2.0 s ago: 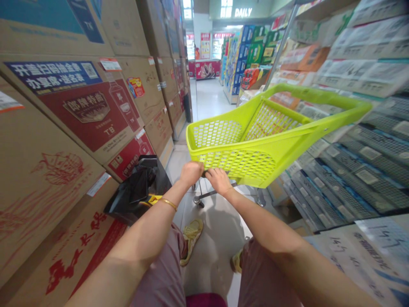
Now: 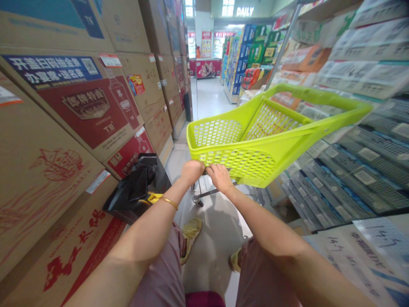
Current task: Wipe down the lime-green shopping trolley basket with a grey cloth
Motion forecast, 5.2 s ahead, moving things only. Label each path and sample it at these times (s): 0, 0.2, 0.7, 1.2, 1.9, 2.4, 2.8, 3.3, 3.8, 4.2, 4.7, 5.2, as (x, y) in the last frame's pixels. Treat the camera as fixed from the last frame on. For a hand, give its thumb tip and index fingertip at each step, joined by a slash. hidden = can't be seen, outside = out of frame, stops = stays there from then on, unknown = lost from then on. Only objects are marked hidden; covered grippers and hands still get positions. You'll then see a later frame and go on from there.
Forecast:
grey cloth: (207, 170) (209, 159) (207, 170) (213, 155) (213, 158) (213, 158) (212, 154) (214, 162) (211, 154) (212, 169) (213, 153) (211, 169)
left hand: (202, 165)/(199, 169) (202, 166)/(200, 168) (201, 165)/(199, 168) (203, 165)/(201, 168) (207, 161)/(206, 164) stops
right hand: (209, 172)/(207, 172) (213, 161)/(209, 157) (209, 174)/(208, 173) (221, 157)/(214, 152) (217, 162)/(213, 159) (219, 161)/(215, 157) (218, 157)/(214, 154) (216, 165)/(213, 162) (218, 157)/(214, 153) (215, 172)/(212, 170) (219, 156)/(214, 151) (214, 173)/(211, 171)

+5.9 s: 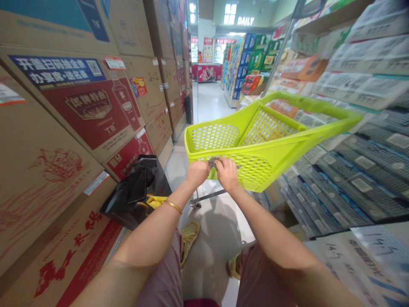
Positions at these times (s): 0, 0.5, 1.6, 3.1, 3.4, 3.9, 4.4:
grey cloth: (213, 162) (212, 172) (214, 160) (213, 166) (213, 163) (215, 165) (212, 162)
right hand: (218, 166)/(214, 163) (216, 174)/(213, 173) (220, 165)/(215, 159) (217, 169)/(212, 165) stops

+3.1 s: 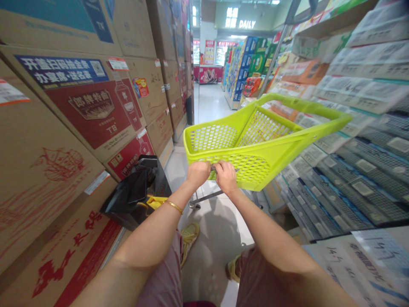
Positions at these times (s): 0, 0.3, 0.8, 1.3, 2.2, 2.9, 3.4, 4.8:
grey cloth: (214, 167) (214, 164) (215, 167) (213, 163) (214, 166) (212, 162) (214, 168) (224, 147)
right hand: (217, 170)/(213, 167) (218, 168)/(214, 164) (219, 170)/(214, 166) (217, 169)/(212, 165) (217, 171)/(214, 168) (218, 167)/(213, 162) (218, 172)/(214, 168) (229, 154)/(226, 147)

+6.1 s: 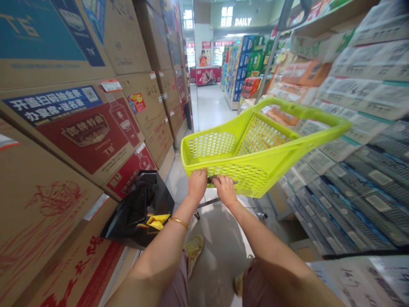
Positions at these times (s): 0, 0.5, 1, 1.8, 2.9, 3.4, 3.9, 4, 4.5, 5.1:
grey cloth: (212, 180) (215, 163) (212, 178) (215, 179) (213, 183) (212, 169) (211, 181) (211, 176) (209, 182) (211, 171)
right hand: (216, 183)/(212, 181) (221, 168)/(215, 165) (216, 181)/(211, 179) (222, 184)/(215, 179) (215, 187)/(213, 186) (217, 172)/(213, 169) (213, 184)/(211, 182) (215, 177)/(212, 174) (212, 186)/(210, 184) (216, 172)/(211, 167)

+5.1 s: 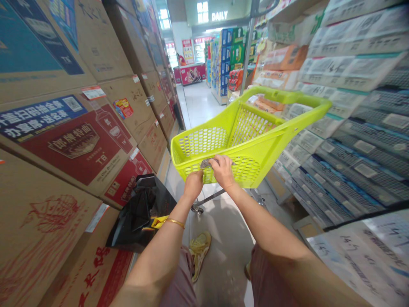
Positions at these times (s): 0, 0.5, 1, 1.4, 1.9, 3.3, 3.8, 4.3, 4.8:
grey cloth: (207, 165) (205, 176) (213, 167) (214, 153) (213, 175) (214, 165) (214, 170) (214, 163) (214, 172)
left hand: (201, 175)/(203, 176) (199, 175)/(201, 176) (209, 171)/(209, 168) (209, 169)/(208, 170) (208, 168)/(207, 169) (207, 171)/(208, 169) stops
right hand: (213, 165)/(207, 161) (210, 181)/(206, 179) (217, 170)/(211, 166) (223, 159)/(215, 154) (216, 179)/(212, 177) (218, 166)/(213, 163) (216, 176)/(213, 174) (219, 164)/(215, 160) (217, 175)/(213, 173)

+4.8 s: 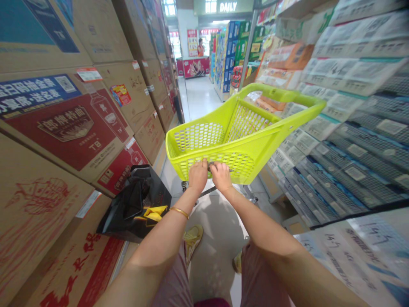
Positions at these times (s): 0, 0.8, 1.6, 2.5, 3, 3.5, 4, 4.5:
grey cloth: (210, 166) (211, 159) (209, 165) (210, 168) (217, 157) (220, 162) (216, 157) (219, 158)
left hand: (204, 167)/(204, 160) (203, 166)/(204, 160) (204, 166)/(204, 159) (204, 167)/(204, 161) (214, 167)/(213, 163) (212, 168)/(213, 161) (211, 168)/(212, 167) (210, 166)/(210, 165)
right hand: (212, 170)/(209, 167) (214, 160)/(211, 157) (211, 166)/(209, 166) (214, 172)/(210, 169) (223, 161)/(219, 157) (226, 165)/(221, 160) (220, 161)/(215, 158) (223, 161)/(219, 157)

